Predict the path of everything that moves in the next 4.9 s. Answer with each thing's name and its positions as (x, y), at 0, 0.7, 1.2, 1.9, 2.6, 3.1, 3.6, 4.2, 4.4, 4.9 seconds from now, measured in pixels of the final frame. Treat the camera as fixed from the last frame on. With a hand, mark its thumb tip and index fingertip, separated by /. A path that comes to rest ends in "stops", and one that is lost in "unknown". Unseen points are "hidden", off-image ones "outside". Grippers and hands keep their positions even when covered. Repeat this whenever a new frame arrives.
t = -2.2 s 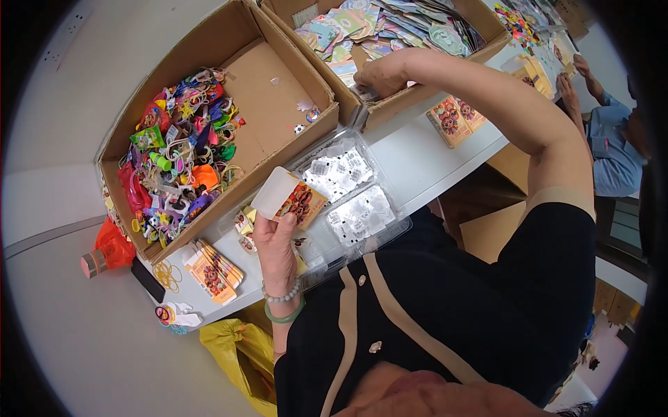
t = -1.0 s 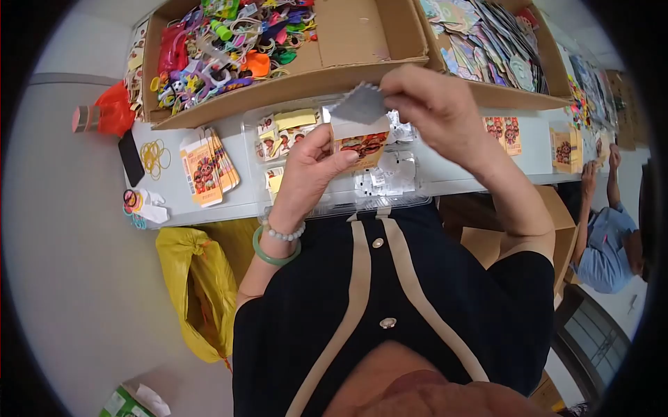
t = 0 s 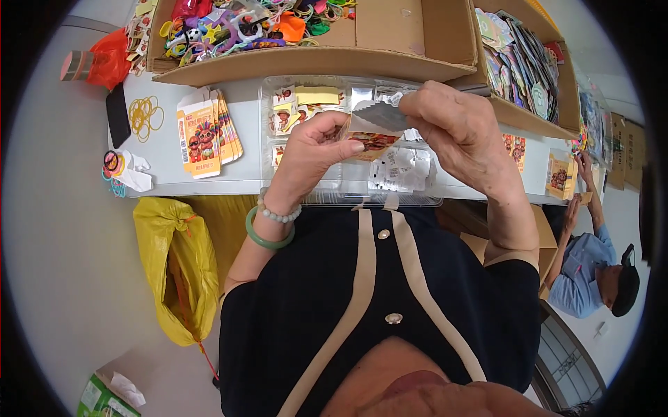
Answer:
small orange printed carton: (372, 138) (363, 134) (346, 116) (352, 118) (355, 119) (356, 119) (357, 120) (361, 121) (364, 123) (367, 128)
left hand: (361, 146)/(362, 126) (364, 144)/(365, 123) (348, 131)/(341, 99) (350, 141)/(349, 108) (352, 142)/(354, 109) (354, 142)/(354, 109) (355, 143)/(355, 111) (357, 143)/(358, 112) (359, 146)/(361, 114) (362, 150)/(366, 121)
right hand: (420, 119)/(414, 109) (396, 130)/(379, 119) (413, 122)/(408, 103) (416, 117)/(412, 101) (404, 113)/(398, 101) (397, 114)/(401, 101) (412, 108)/(411, 101) (420, 105)/(417, 94) (416, 109)/(413, 100) (426, 99)/(421, 90)

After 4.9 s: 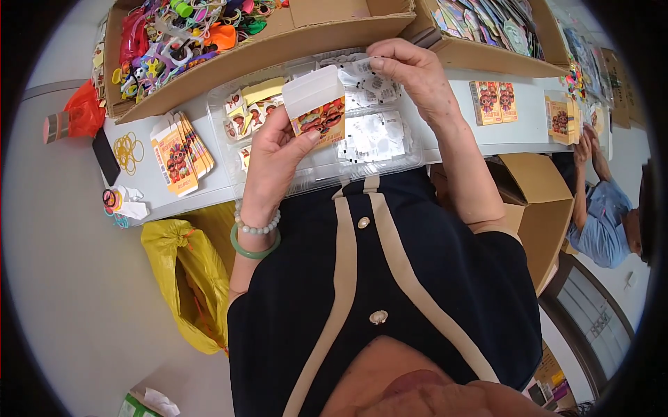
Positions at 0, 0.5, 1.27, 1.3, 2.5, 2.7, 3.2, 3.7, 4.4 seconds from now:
small orange printed carton: (316, 111) (317, 108) (286, 106) (285, 112) (261, 129) (257, 131) (275, 125) (302, 130) (309, 139)
small white barcode label: (362, 67) (366, 52) (294, 89) (291, 101) hidden hidden hidden hidden hidden
small white paper labels: hidden hidden hidden hidden hidden hidden (357, 140) (368, 114) hidden
left hand: (317, 134)/(315, 104) (317, 131)/(316, 104) (295, 133)/(290, 106) (290, 134)/(285, 105) (266, 151)/(256, 121) (262, 152)/(253, 123) (279, 148)/(270, 117) (299, 151)/(295, 120) (322, 158)/(319, 141)
right hand: (375, 63)/(368, 56) (375, 49)/(369, 44) (323, 91)/(311, 86) (330, 95)/(319, 90) (334, 157)/(335, 130) (361, 133)/(353, 116) (367, 140)/(360, 134) (376, 113)/(369, 99) (324, 137)/(310, 130)

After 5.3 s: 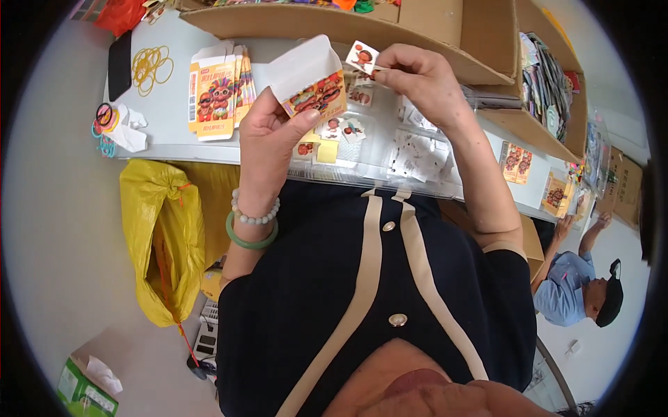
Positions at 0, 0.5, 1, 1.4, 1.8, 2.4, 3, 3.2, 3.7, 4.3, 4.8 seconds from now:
small orange printed carton: (310, 85) (359, 120) (346, 106) (336, 88) (351, 93) (364, 99) (361, 101) (366, 100) (368, 104) (360, 94) (362, 118)
small cartoon sticker: (362, 57) (362, 63) (362, 68) (385, 62) hidden hidden hidden hidden hidden hidden hidden
mint green loop trinket: hidden hidden hidden hidden hidden hidden outside outside (391, 0) (405, 7) (380, 113)
left hand: (318, 111)/(308, 80) (340, 127)/(347, 92) (335, 128)/(343, 86) (336, 108)/(337, 79) (360, 119)/(359, 92) (357, 121)/(360, 91) (353, 123)/(356, 93) (356, 122)/(360, 92) (355, 125)/(357, 99) (356, 117)/(356, 89) (370, 144)/(368, 110)
right hand: (379, 78)/(373, 73) (377, 96)/(366, 85) (369, 65)/(366, 66) (399, 62)/(398, 59) (381, 114)/(369, 95) (391, 0)/outside outside outside/(435, 1) (400, 18)/(397, 14) (436, 21)/(423, 7) (422, 135)/(409, 119)

